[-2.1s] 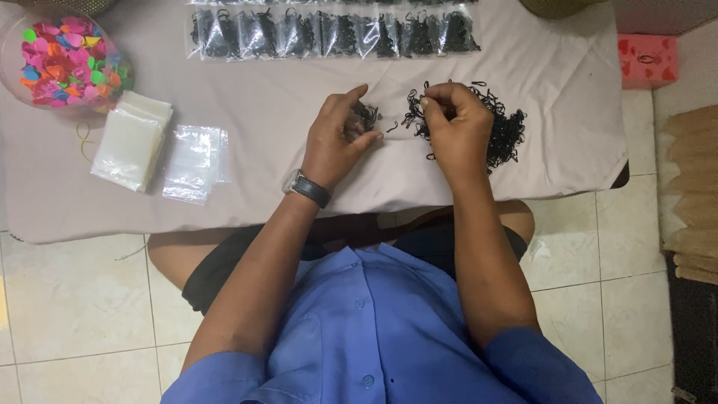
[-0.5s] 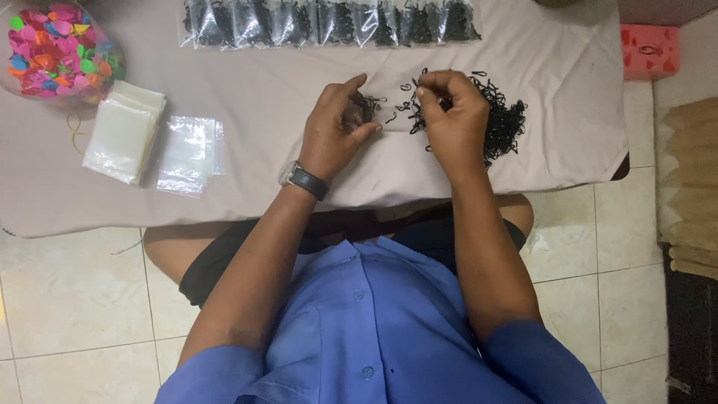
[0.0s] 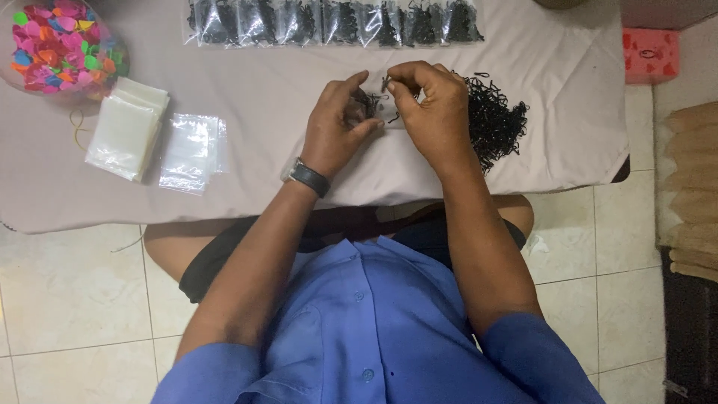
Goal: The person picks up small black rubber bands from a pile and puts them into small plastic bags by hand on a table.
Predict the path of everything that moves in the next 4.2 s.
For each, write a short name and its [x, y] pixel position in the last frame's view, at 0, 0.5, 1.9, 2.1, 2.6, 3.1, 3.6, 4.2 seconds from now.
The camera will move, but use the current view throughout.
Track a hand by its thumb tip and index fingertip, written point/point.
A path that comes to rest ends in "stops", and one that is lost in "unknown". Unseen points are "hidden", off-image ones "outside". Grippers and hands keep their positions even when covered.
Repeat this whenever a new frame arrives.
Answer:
left hand: [379, 123]/[366, 72] [376, 110]/[359, 61] [377, 117]/[366, 69] [378, 116]/[364, 67] [373, 108]/[353, 62] [379, 114]/[364, 66] stops
right hand: [393, 85]/[390, 74] [414, 65]/[408, 52] [389, 80]/[385, 71] [414, 71]/[405, 62] [383, 112]/[384, 110] [452, 110]/[450, 101] [398, 74]/[396, 72] [396, 77]/[390, 67]

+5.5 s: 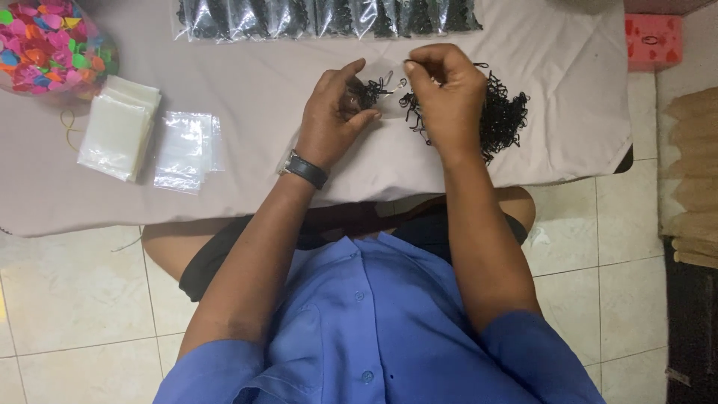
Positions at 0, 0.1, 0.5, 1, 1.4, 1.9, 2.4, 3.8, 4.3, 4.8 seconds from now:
left hand: [376, 114]/[363, 62] [375, 114]/[362, 62] [375, 110]/[356, 57] [367, 105]/[364, 71] [356, 115]/[368, 74] [355, 120]/[371, 76] [355, 116]/[368, 71] [353, 114]/[362, 68] [352, 114]/[365, 70] [356, 119]/[369, 72]
right hand: [408, 64]/[410, 57] [393, 67]/[393, 59] [400, 60]/[402, 45] [409, 77]/[409, 57] [412, 101]/[417, 81] [401, 80]/[400, 68] [456, 67]/[455, 48] [432, 75]/[423, 58] [442, 112]/[445, 92] [416, 81]/[421, 74]

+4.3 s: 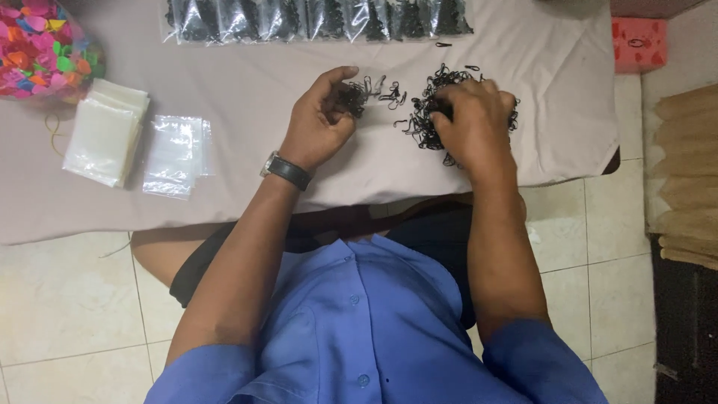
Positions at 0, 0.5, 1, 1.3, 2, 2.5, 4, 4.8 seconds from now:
small clear plastic bag of black rubber bands: [350, 98] [352, 102] [351, 97] [356, 96] [366, 108] [372, 112] [367, 112] [366, 101]
left hand: [344, 117]/[356, 72] [347, 122]/[360, 75] [343, 117]/[355, 71] [359, 111]/[354, 85] [366, 117]/[359, 101] [364, 119]/[364, 100] [365, 124]/[369, 97] [363, 121]/[361, 87]
right hand: [433, 114]/[436, 94] [407, 84]/[412, 77] [373, 84]/[381, 55] [365, 96]/[371, 55] [377, 95]/[377, 67] [370, 107]/[371, 100] [381, 99]/[374, 100] [375, 113]/[380, 77]

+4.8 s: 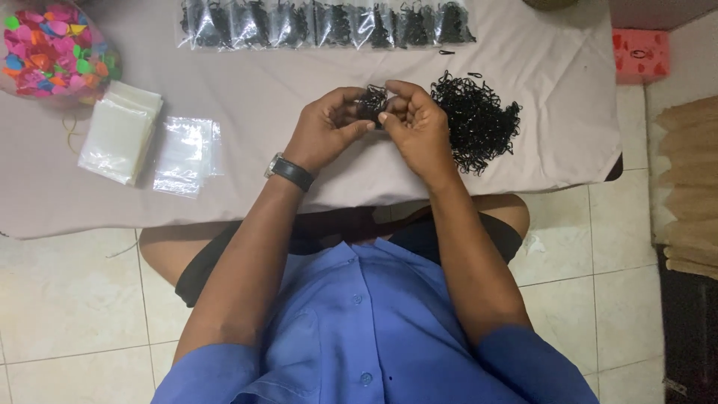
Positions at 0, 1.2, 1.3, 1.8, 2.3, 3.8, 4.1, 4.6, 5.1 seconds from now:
small clear plastic bag of black rubber bands: [374, 105] outside outside outside outside stops
left hand: [371, 125]/[369, 92] outside outside outside [210, 16]/outside [225, 157]/[204, 133] [201, 169]/[194, 160] [186, 169]/[179, 153] [185, 170]/[180, 161]
right hand: [382, 117]/[387, 83] [376, 149]/[370, 130] [377, 149]/[370, 131] [377, 150]/[371, 132] [379, 148]/[371, 132] [360, 128]/[356, 103] [399, 119]/[400, 102] [455, 136]/[458, 126] [443, 83]/[437, 65]

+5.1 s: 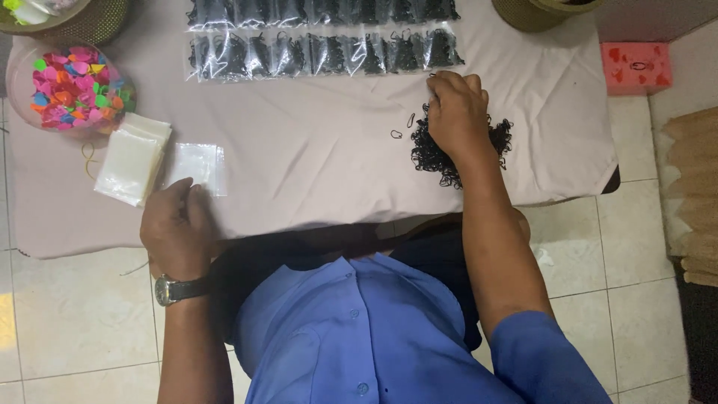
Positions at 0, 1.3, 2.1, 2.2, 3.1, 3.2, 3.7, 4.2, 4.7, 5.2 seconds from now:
small clear plastic bag: [193, 167] [200, 183] [345, 180] [344, 180] [348, 173] [348, 174] [357, 171] [371, 161] [350, 144] [355, 137]
left hand: [193, 189]/[189, 181] [202, 175]/[214, 163] [336, 162]/[342, 168] [337, 162]/[342, 171] [346, 160]/[347, 161] [349, 164]/[346, 153] [351, 166]/[358, 150] [366, 173]/[354, 126] [362, 151]/[349, 110] [366, 149]/[352, 109]
right hand: [436, 101]/[429, 84] [472, 105]/[465, 95] [347, 164]/[352, 170] [347, 165]/[351, 172] [350, 175]/[353, 167] [354, 172]/[355, 166] [361, 185]/[359, 175] [379, 166]/[367, 163] [443, 128]/[459, 111] [429, 123]/[433, 119]

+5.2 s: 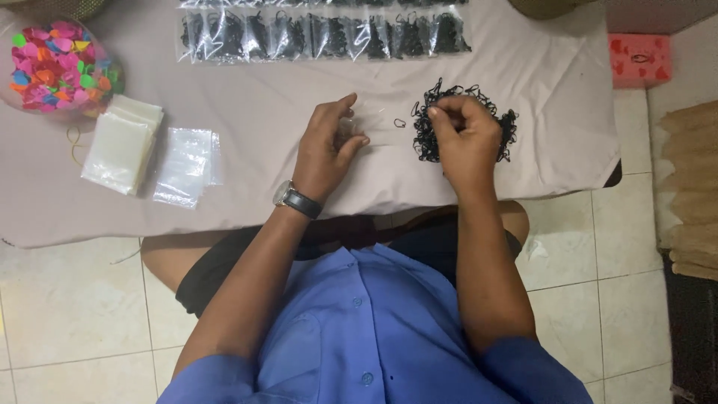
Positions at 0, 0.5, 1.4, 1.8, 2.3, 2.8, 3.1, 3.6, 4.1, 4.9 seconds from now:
small clear plastic bag: [355, 125] [352, 128] [346, 126] [348, 124] [348, 125] [347, 126] [347, 125] [349, 126] [339, 122] [345, 124]
left hand: [366, 138]/[352, 95] [366, 138]/[353, 93] [359, 134]/[343, 95] [360, 133]/[342, 94] [362, 134]/[345, 94] [359, 139]/[347, 98] [362, 139]/[347, 98] [363, 141]/[350, 99] [354, 129]/[322, 79] [364, 138]/[334, 82]
right hand: [432, 112]/[437, 108] [375, 109]/[372, 104] [416, 133]/[416, 126] [450, 121]/[448, 117] [431, 113]/[430, 105] [370, 104]/[362, 101] [382, 103]/[366, 87] [375, 101]/[375, 98] [338, 162]/[356, 148] [385, 126]/[382, 126]

